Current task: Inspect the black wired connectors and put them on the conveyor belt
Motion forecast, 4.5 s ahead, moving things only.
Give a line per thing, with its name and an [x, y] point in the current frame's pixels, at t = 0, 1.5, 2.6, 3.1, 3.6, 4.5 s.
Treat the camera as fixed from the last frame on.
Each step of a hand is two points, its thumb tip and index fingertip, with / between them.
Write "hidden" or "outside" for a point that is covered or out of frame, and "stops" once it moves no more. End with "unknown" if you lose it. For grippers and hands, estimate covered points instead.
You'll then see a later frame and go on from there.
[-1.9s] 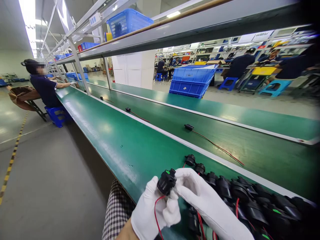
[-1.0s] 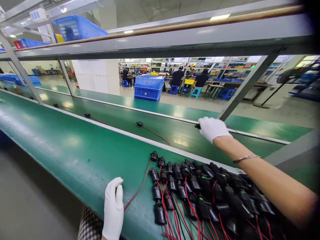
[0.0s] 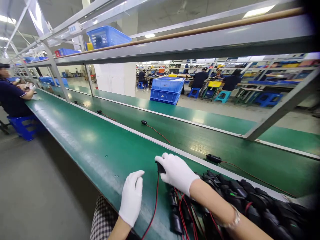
black connector with wires: [161, 166] [160, 203] [152, 189] [153, 192] [159, 192] [169, 173]
left hand: [141, 178]/[144, 173] [169, 220]/[165, 193] [144, 177]/[163, 192] [160, 200]/[155, 181] [160, 202]/[156, 182] [147, 186]/[158, 189]
right hand: [162, 171]/[158, 162] [166, 193]/[158, 182] [156, 195]/[151, 186] [161, 204]/[154, 177] [162, 196]/[156, 178] [165, 175]/[164, 170]

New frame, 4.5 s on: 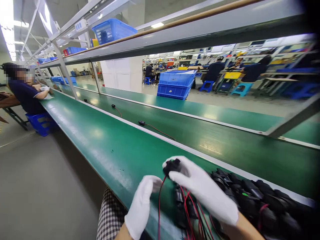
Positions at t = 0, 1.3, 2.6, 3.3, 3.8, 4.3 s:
black connector with wires: [172, 167] [117, 116] stops
black connector with wires: hidden [176, 174] [162, 172] [162, 182] [169, 183] [160, 180]
left hand: [150, 179]/[162, 183] [149, 186]/[150, 182] [155, 169]/[169, 177] [169, 190]/[164, 174] [170, 193]/[160, 173] [148, 175]/[166, 196]
right hand: [168, 170]/[168, 165] [179, 180]/[172, 169] [163, 176]/[157, 162] [170, 192]/[163, 165] [170, 189]/[165, 171] [166, 182]/[157, 175]

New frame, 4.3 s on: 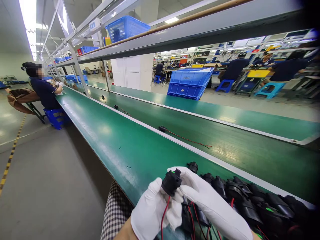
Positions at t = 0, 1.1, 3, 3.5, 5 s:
black connector with wires: [171, 182] [243, 159] [136, 113] stops
black connector with wires: [185, 196] [185, 196] [171, 176] [178, 192] [275, 114]
left hand: [157, 175]/[176, 199] [151, 179]/[153, 176] unknown
right hand: [177, 184]/[167, 176] [236, 157]/[241, 155] [176, 188]/[171, 168] [179, 198]/[174, 170] [260, 120]/[263, 116]

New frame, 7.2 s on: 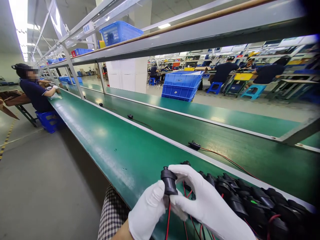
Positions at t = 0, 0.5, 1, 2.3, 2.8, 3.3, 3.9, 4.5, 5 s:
black connector with wires: [169, 181] [172, 191] [165, 179] [247, 161] [142, 121] stops
black connector with wires: [186, 164] [186, 164] [186, 164] [186, 164] [183, 162] [158, 174] [168, 175] [167, 180] [170, 191]
left hand: [166, 180]/[181, 190] [171, 196]/[174, 176] [164, 185]/[169, 191] [152, 182]/[154, 179] [153, 182]/[156, 182] [156, 169]/[166, 174] [159, 173]/[178, 192] [170, 184]/[175, 182] [173, 194]/[171, 176]
right hand: [178, 195]/[168, 172] [173, 200]/[169, 174] [173, 184]/[171, 182] [235, 158]/[238, 156] [178, 163]/[180, 160] [166, 185]/[155, 163] [169, 182]/[162, 163] [170, 195]/[164, 167] [172, 198]/[166, 174]

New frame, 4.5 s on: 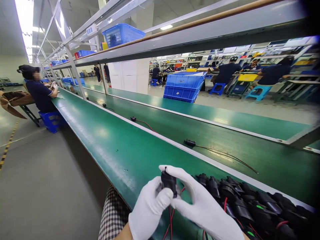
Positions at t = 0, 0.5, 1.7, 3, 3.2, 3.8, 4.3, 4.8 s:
black connector with wires: [169, 183] [173, 192] [193, 166] [145, 134] stops
black connector with wires: [192, 183] [192, 183] [192, 183] [180, 176] [168, 173] [174, 181] [173, 188] [176, 187]
left hand: [172, 187]/[178, 185] [175, 196]/[174, 178] [159, 181]/[167, 185] [152, 180]/[157, 183] [159, 175]/[169, 184] [166, 173]/[186, 195] [177, 194]/[176, 179] [181, 200]/[172, 174]
right hand: [173, 197]/[166, 168] [175, 200]/[168, 176] [190, 167]/[186, 157] [175, 178]/[175, 172] [168, 178]/[164, 163] [178, 189]/[168, 171] [179, 203]/[176, 172] [181, 194]/[172, 172]

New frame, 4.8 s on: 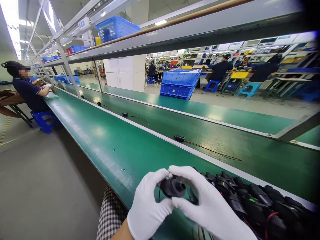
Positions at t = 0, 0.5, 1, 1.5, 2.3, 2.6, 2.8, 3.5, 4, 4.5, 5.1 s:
black connector with wires: [173, 187] [165, 181] [234, 130] [239, 147] [248, 181] stops
black connector with wires: [193, 210] [193, 210] [193, 210] [193, 210] [163, 187] [158, 210] [174, 238] outside [171, 223] [166, 198] [162, 202]
left hand: [178, 200]/[169, 173] [152, 175]/[170, 200] [157, 178]/[163, 184] [161, 185]/[163, 186] [155, 183]/[166, 188] [151, 222]/[172, 227] outside unknown
right hand: [178, 193]/[169, 171] [172, 183]/[161, 171] [218, 132]/[228, 125] [247, 155]/[252, 153] [169, 197]/[160, 179] [167, 230]/[155, 195] outside/[167, 206] outside/[191, 230] [181, 235]/[170, 206] [175, 207]/[169, 198] [166, 217]/[155, 203]

